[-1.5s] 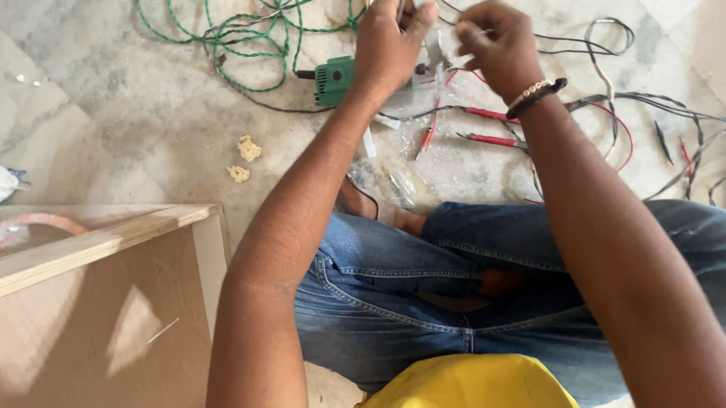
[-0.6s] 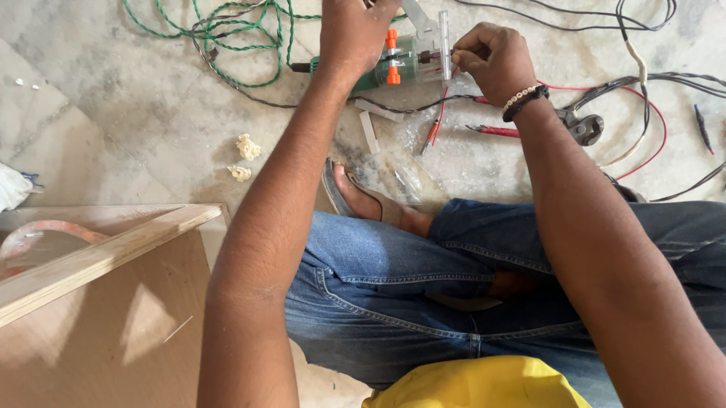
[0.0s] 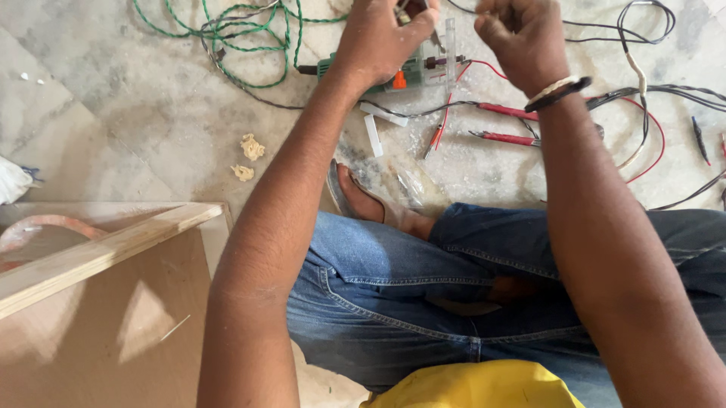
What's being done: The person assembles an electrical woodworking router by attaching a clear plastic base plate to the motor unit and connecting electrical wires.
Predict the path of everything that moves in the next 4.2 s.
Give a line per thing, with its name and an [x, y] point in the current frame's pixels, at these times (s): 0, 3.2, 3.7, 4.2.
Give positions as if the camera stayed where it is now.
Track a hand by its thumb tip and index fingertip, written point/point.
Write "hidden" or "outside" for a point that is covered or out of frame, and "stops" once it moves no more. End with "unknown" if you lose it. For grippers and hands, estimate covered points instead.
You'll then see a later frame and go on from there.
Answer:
green trim router with clear base: [383, 73] [374, 69] [369, 69] [361, 70]
left hand: [436, 12]/[427, 6] [437, 37]/[433, 40] [443, 15]/[434, 7] [436, 17]/[428, 22]

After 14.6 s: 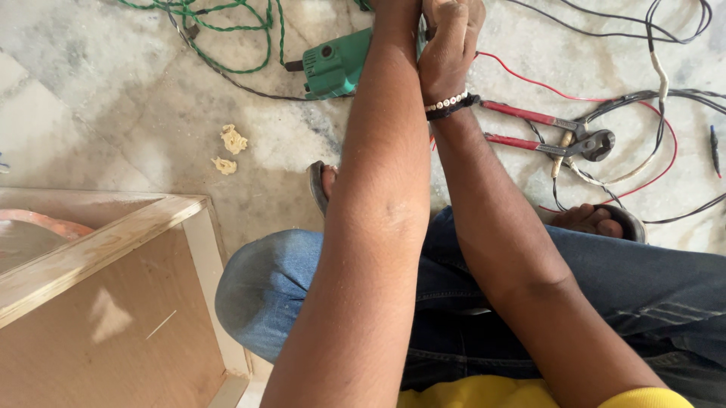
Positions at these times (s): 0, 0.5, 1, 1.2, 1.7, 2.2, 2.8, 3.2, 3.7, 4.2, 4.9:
green trim router with clear base: hidden [319, 52] [339, 69] [347, 76] [352, 69] [337, 69] [343, 63] [335, 65] [333, 70] [331, 71] [345, 59]
large silver open-ended spanner: hidden [397, 19] [406, 67] [427, 69] [576, 90] stops
right hand: [453, 2]/[440, 25] [389, 84]/[396, 91] [378, 110]/[393, 121] [407, 66]/[418, 91] [461, 58]/[458, 63] [408, 89]/[407, 70] [408, 90]/[403, 73] [406, 90]/[393, 58] [401, 98]/[405, 80] [395, 91]/[404, 60] [416, 57]/[423, 39]

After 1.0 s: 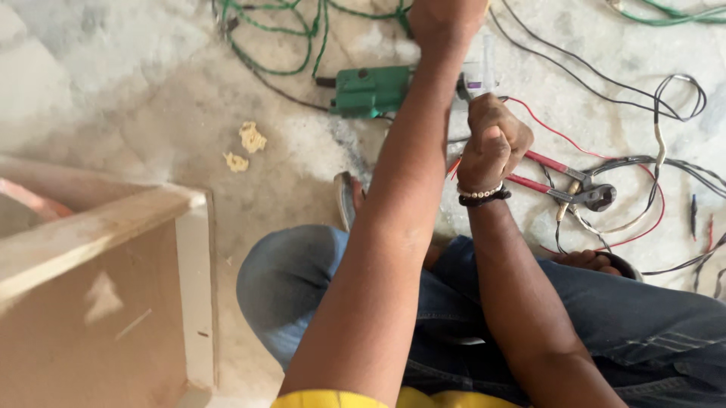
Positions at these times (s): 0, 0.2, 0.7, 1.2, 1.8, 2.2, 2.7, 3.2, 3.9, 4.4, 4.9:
green trim router with clear base: [387, 85] [393, 92] [410, 87] [401, 84] [403, 80] [399, 80] [399, 84] [400, 85] [406, 76] stops
large silver open-ended spanner: [467, 93] [484, 99] [608, 138] stops
right hand: [493, 128]/[484, 142] [524, 92]/[518, 116] [536, 94]/[530, 98] [476, 114]/[479, 96] [477, 115]/[474, 99] [475, 114]/[469, 83] [469, 122]/[475, 105] [465, 114]/[478, 87] [482, 86]/[492, 70] [478, 82]/[489, 64] [480, 84]/[482, 74]

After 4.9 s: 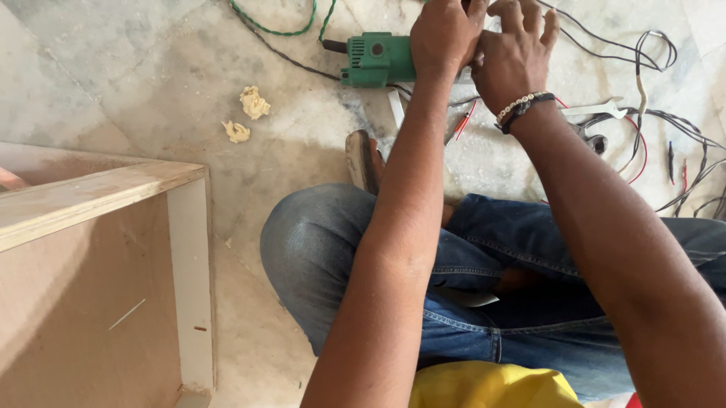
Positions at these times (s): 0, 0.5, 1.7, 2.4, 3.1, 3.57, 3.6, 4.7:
left hand: outside/[464, 5] outside/[458, 6] outside/[456, 9] [481, 1]/[456, 12] [478, 6]/[452, 15] [485, 1]/[457, 9] [484, 1]/[457, 10] [491, 3]/[469, 12]
right hand: [478, 61]/[478, 51] [481, 73]/[477, 64] [479, 84]/[471, 67] [480, 84]/[473, 66] [480, 85]/[471, 72] [483, 91]/[475, 75] [482, 90]/[476, 74] [498, 63]/[494, 74]

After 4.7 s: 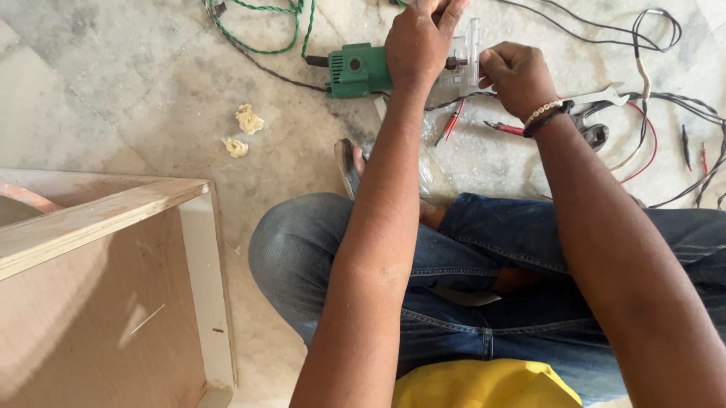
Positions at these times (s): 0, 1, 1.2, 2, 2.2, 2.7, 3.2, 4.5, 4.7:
green trim router with clear base: [378, 69] [381, 69] [385, 66] stops
red-handled pincers: [571, 128] [571, 128] [571, 128] [723, 97] outside outside [565, 69] [556, 36] [552, 38]
left hand: outside/[448, 9] outside/[450, 13] outside/[459, 11] outside/[460, 16] outside/[463, 13] outside/[467, 8] outside/[464, 10] outside/[460, 11] outside/[458, 13]
right hand: [483, 57]/[482, 68] [548, 100]/[547, 139] [547, 100]/[509, 134] [658, 141]/[651, 129] outside [719, 85]/[690, 81] [568, 92]/[543, 86] [540, 66]/[534, 49] [540, 68]/[532, 53]

